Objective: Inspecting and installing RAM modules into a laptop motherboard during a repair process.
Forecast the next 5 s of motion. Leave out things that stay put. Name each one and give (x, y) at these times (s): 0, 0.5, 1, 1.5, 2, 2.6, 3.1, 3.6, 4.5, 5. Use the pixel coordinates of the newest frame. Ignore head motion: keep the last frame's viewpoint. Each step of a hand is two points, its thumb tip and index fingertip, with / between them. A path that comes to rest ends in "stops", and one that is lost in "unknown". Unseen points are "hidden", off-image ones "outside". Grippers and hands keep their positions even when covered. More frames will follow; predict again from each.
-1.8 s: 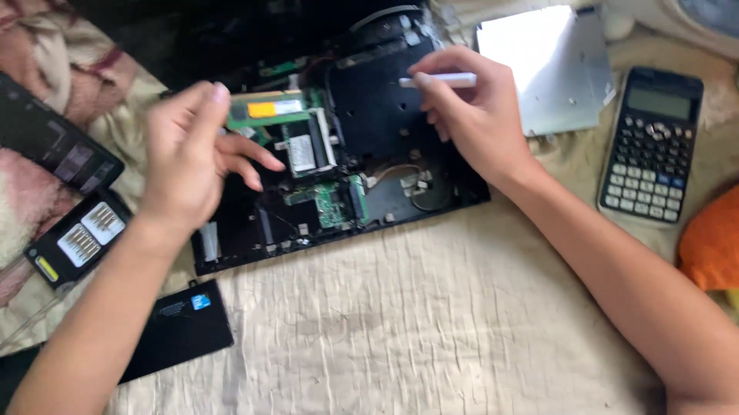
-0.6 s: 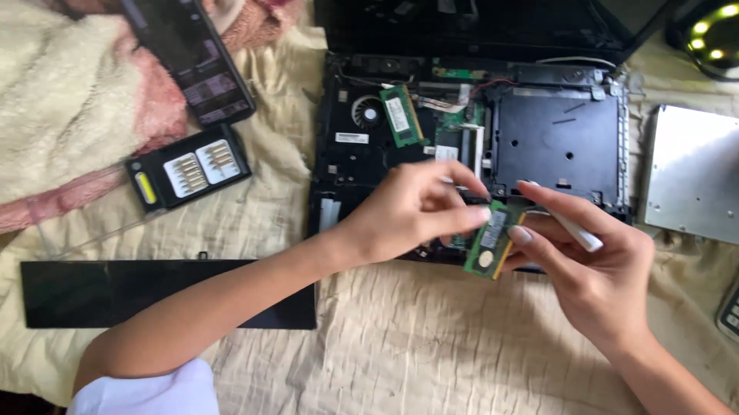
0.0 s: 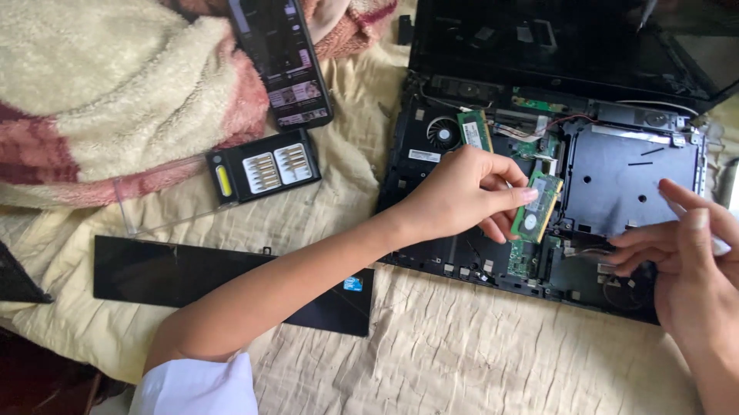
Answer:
green RAM module with grey label and oval sticker: (537, 207) (534, 201) (515, 185) (529, 182) stops
white precision screwdriver: (693, 225) (665, 242) (628, 181) (631, 184) (635, 184) (634, 185) (630, 185) (629, 186) stops
left hand: (536, 197)/(530, 207) (529, 202)/(523, 204) (512, 184)/(502, 189) (526, 177)/(518, 190) (532, 177)/(523, 189) (533, 181)/(518, 191) (534, 201)/(512, 214) (528, 199)/(505, 211) (527, 205)/(530, 179) (522, 227)/(523, 191)
right hand: (694, 211)/(660, 182) (738, 229)/(626, 218) (683, 147)/(605, 169) (669, 149)/(596, 176) (666, 150)/(597, 178) (664, 151)/(595, 179) (658, 151)/(591, 179) stops

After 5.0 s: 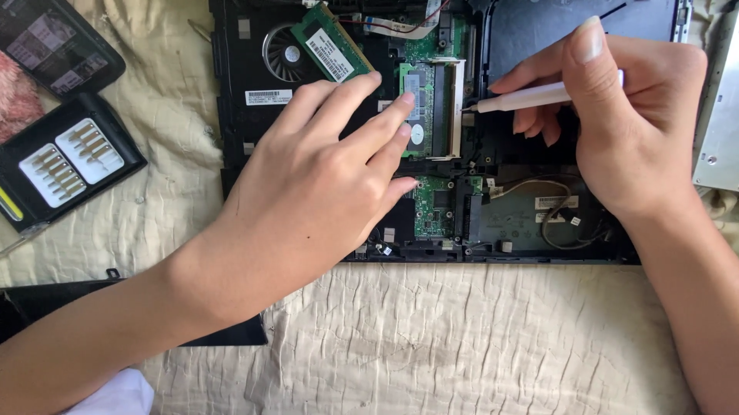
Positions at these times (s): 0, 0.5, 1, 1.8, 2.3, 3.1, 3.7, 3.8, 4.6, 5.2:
green RAM module with white barcode label: (333, 50) (333, 50) (333, 50) (335, 53) (391, 102) (438, 110) (438, 117) stops
left hand: (409, 179)/(401, 125) (400, 177)/(391, 143) (405, 178)/(398, 143) (358, 109)/outside (395, 135)/(420, 28) (426, 103)/(413, 48) (435, 129)/(437, 77) (435, 129)/(435, 77) (435, 129)/(426, 82) (436, 129)/(427, 83)
right hand: (573, 29)/(503, 87) (557, 36)/(495, 90) (554, 38)/(493, 91) (558, 31)/(498, 86) (555, 37)/(488, 95) (572, 30)/(492, 91) (478, 83)/(496, 84) (477, 79)/(492, 77) (479, 77)/(485, 82) (473, 82)/(483, 83)

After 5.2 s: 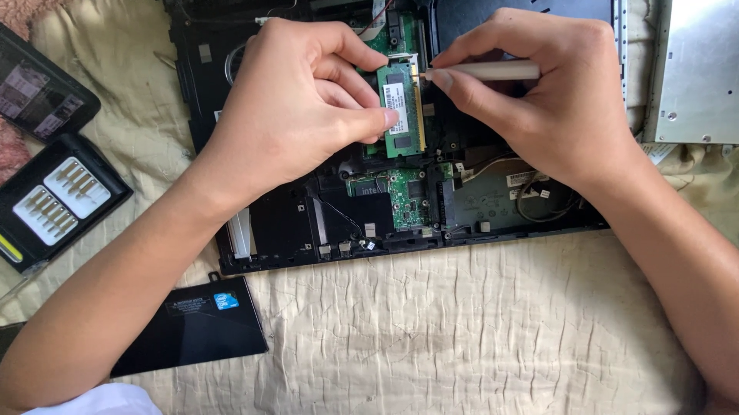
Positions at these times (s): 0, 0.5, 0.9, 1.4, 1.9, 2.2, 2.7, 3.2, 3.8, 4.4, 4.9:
white precision screwdriver: (485, 71) (485, 76) (484, 77) (486, 85) (486, 85) (485, 87) (487, 102) (487, 112) (488, 98) (484, 111) (477, 117)
right hand: (433, 71)/(442, 71) (433, 76)/(435, 75) (434, 75)/(441, 79) (436, 86)/(439, 86) (438, 87)/(436, 85) (439, 92)/(437, 87) (446, 114)/(442, 113) (449, 124)/(444, 128) (447, 110)/(441, 110) (437, 128)/(439, 124) (427, 127)/(430, 126)

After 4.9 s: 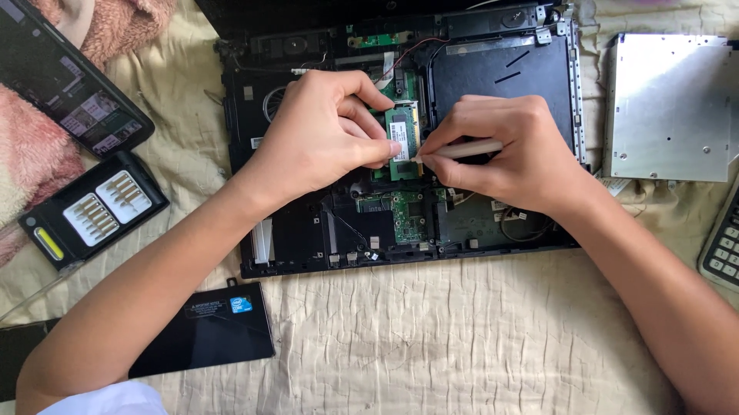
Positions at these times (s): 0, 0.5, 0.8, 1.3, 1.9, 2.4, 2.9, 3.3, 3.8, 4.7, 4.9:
white precision screwdriver: (462, 150) (456, 155) (451, 159) (451, 152) (457, 139) (454, 139) (469, 129) (466, 137) (465, 133) (462, 126) (462, 127)
left hand: (404, 152)/(393, 118) (396, 130)/(395, 117) (397, 129)/(394, 119) (393, 126)/(399, 121) (392, 148)/(403, 119) stops
right hand: (422, 157)/(425, 156) (420, 160)/(415, 162) (415, 166)/(410, 168) (415, 157)/(406, 153) (423, 140)/(411, 131) (420, 140)/(406, 131) (435, 120)/(431, 123) (435, 130)/(425, 134) (434, 124)/(422, 127) (429, 121)/(421, 117) (429, 123)/(420, 118)

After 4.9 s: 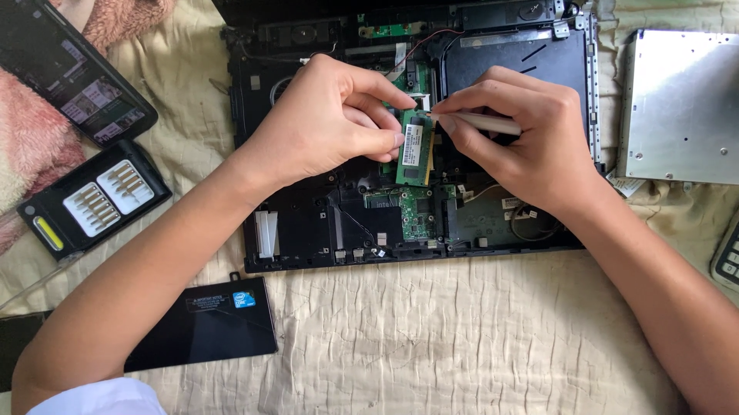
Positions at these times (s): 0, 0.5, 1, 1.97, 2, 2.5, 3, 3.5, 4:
white precision screwdriver: (479, 121) (468, 124) (488, 129) (481, 159) (481, 159) (478, 159) (468, 165) (492, 139) (487, 150)
right hand: (445, 116)/(436, 111) (436, 122)/(429, 111) (440, 125)/(447, 127) (432, 174)/(445, 171) (432, 174)/(444, 171) (430, 177)/(442, 172) (429, 186)/(425, 172) (439, 137)/(458, 148) (434, 145)/(457, 156)

